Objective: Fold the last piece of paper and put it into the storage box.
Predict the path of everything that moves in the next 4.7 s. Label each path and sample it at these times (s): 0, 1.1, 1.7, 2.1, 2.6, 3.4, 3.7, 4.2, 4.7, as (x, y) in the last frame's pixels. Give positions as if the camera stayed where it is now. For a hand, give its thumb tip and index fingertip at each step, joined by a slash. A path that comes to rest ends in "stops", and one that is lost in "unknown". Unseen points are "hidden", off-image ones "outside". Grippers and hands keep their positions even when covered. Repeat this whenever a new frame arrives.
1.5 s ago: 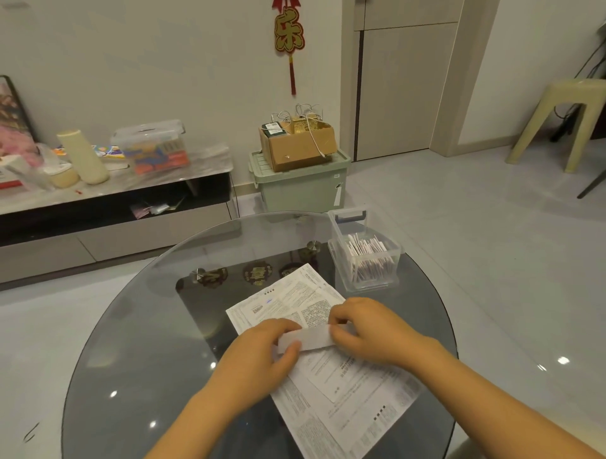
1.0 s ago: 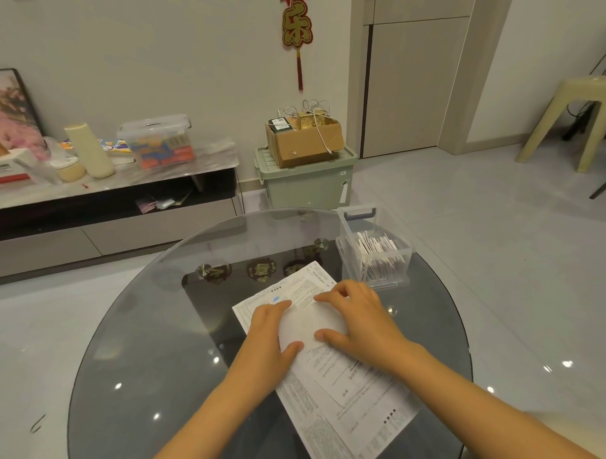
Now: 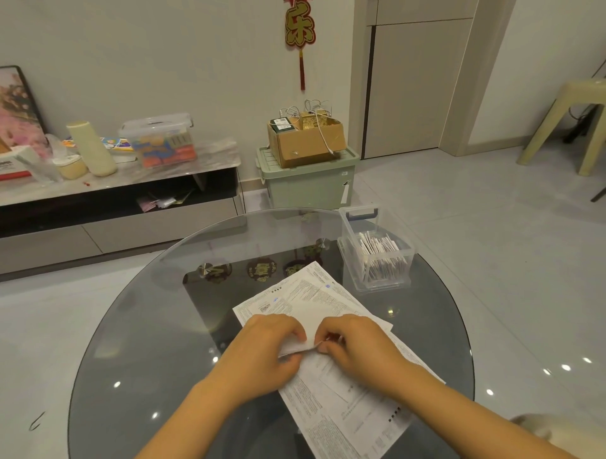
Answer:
small white paper leaflet: (307, 339) (309, 341) (302, 319) (305, 325) (305, 316) (389, 220) (400, 218) (395, 231) hidden
left hand: (306, 346)/(309, 333) (310, 347)/(310, 323) (299, 320)/(300, 302) (297, 322)/(302, 316) (301, 311)/(305, 316) (367, 221)/(367, 213) (390, 238)/(402, 239) (395, 240)/(389, 256) (393, 239)/(394, 251)
right hand: (315, 338)/(311, 339) (315, 334)/(306, 320) (307, 315)/(306, 303) (313, 315)/(306, 310) (308, 306)/(305, 304) (404, 232)/(395, 224) (419, 222)/(415, 221) (408, 231)/(405, 235) (404, 240)/(411, 250)

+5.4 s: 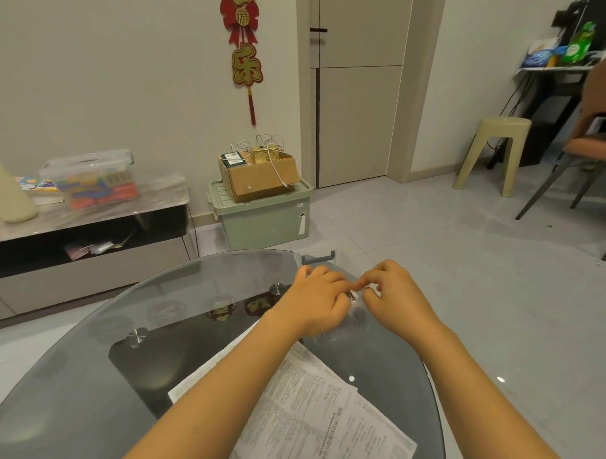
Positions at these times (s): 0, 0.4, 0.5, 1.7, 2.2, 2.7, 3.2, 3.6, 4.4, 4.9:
narrow printed paper leaflet: (303, 388) (303, 388) (303, 388) (270, 398) (262, 386) (267, 396) (264, 386) (266, 383) (268, 385) (254, 398)
left hand: (346, 290)/(359, 284) (313, 339)/(326, 310) (308, 367)/(317, 336) (263, 423)/(267, 418) (261, 423)/(207, 342) (261, 426)/(265, 386) (257, 413)/(258, 414) (252, 403)/(247, 358) (282, 409)/(269, 405) (251, 402)/(254, 381)
right hand: (368, 284)/(354, 287) (332, 331)/(327, 322) (322, 356)/(316, 340) (275, 392)/(278, 380) (268, 414)/(269, 329) (270, 430)/(257, 386) (269, 417)/(261, 391) (278, 390)/(266, 356) (281, 374)/(264, 374) (247, 419)/(245, 388)

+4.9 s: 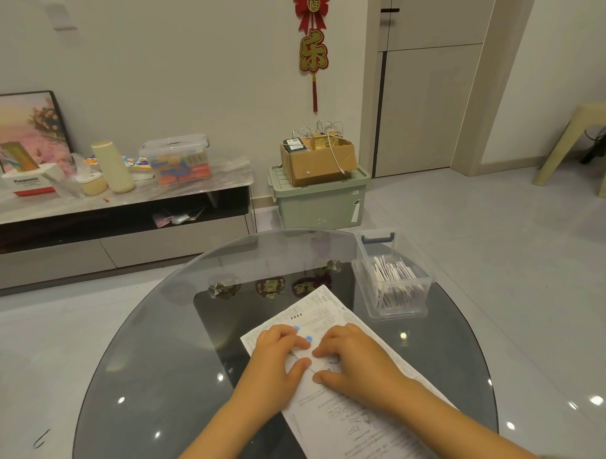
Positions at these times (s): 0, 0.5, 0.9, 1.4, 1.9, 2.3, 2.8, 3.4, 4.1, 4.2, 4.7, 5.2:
narrow printed paper leaflet: (310, 355) (319, 337) (346, 309) (430, 238) (421, 252) (420, 252) (415, 253) (408, 269) hidden hidden hidden hidden
left hand: (310, 354)/(313, 337) (306, 334)/(314, 332) (337, 299)/(347, 297) (388, 252)/(409, 254) (419, 271)/(414, 284) (416, 273)/(415, 283) (420, 275)/(407, 286) (405, 272)/(407, 287) (405, 275)/(420, 265) (405, 275)/(420, 272) (402, 277)/(414, 261) (362, 389)/(366, 372)
right hand: (308, 365)/(306, 341) (326, 328)/(321, 328) (350, 306)/(347, 309) (439, 243)/(437, 247) (433, 254)/(428, 246) (432, 252)/(429, 249) (427, 252)/(423, 252) (420, 265)/(416, 274) (422, 264)/(420, 266) (424, 264)/(421, 265) (424, 268)/(417, 257) (379, 353)/(370, 339)

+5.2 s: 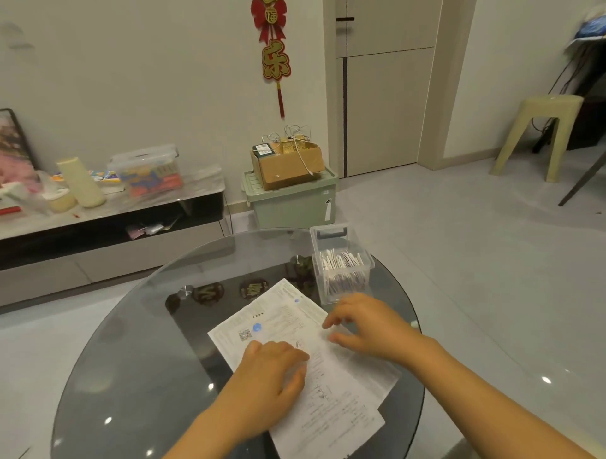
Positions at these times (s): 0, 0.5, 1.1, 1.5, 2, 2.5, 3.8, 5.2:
paper leaflet with diagram and QR code: (308, 379) (286, 350) (279, 338) (281, 330) (280, 332) (283, 338) (283, 345) (280, 353)
left hand: (305, 361)/(315, 349) (286, 375)/(280, 332) (279, 414)/(289, 365) (261, 358)/(244, 313) (264, 351)/(237, 294) (268, 357)/(269, 328) (263, 347)/(261, 317) (274, 361)/(268, 343)
right hand: (324, 331)/(318, 321) (313, 401)/(291, 352) (293, 367)/(296, 359) (287, 307)/(291, 320) (282, 352)/(285, 289) (291, 355)/(283, 325) (277, 330)/(274, 309) (279, 353)/(280, 345)

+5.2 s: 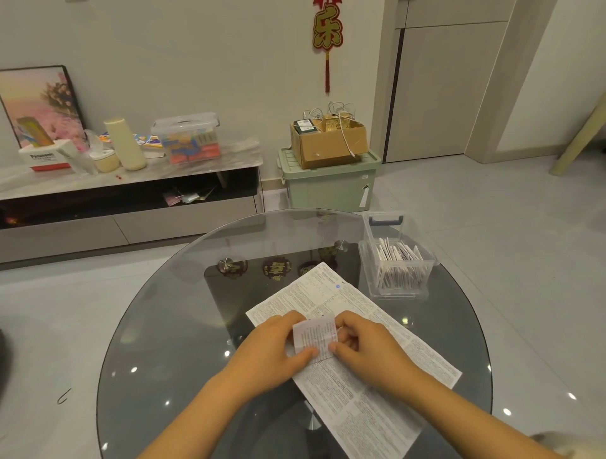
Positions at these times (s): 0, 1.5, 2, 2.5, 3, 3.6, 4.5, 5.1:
paper leaflet with diagram and QR code: (315, 337) (309, 326) (310, 334) (312, 320) (364, 277) (423, 229) (414, 257) hidden
left hand: (322, 348)/(315, 328) (307, 320)/(309, 300) (305, 327)/(308, 322) (308, 316)/(309, 326) (348, 262)/(356, 268) (410, 250)/(418, 257) (400, 255)/(413, 263) (414, 257)/(416, 270)
right hand: (327, 340)/(329, 332) (315, 321)/(312, 304) (313, 322)/(306, 315) (318, 331)/(314, 332) (369, 270)/(361, 270) (435, 232)/(435, 232) (432, 253)/(430, 268) (435, 257)/(425, 245)

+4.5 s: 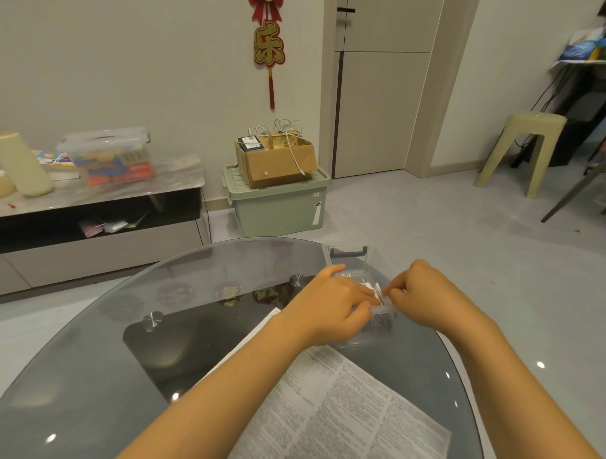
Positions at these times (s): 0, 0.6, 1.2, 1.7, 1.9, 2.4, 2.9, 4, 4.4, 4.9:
large densely printed paper sheet: (322, 399) (322, 399) (322, 399) (322, 399) (309, 405) (278, 394) (268, 377) (281, 389) (278, 386) (273, 380)
left hand: (367, 299)/(380, 302) (383, 300)/(385, 311) (384, 301)/(393, 294) (356, 372)/(368, 341) (339, 457)/(333, 404) outside/(287, 402) outside/(295, 437) outside/(267, 410) (264, 452)/(274, 405) (243, 428)/(251, 397)
right hand: (399, 290)/(398, 306) (403, 295)/(392, 282) (402, 292)/(385, 279) (380, 343)/(369, 332) (367, 399)/(355, 390) outside/(312, 436) (307, 449)/(315, 435) outside/(279, 422) outside/(272, 426) (303, 395)/(303, 384)

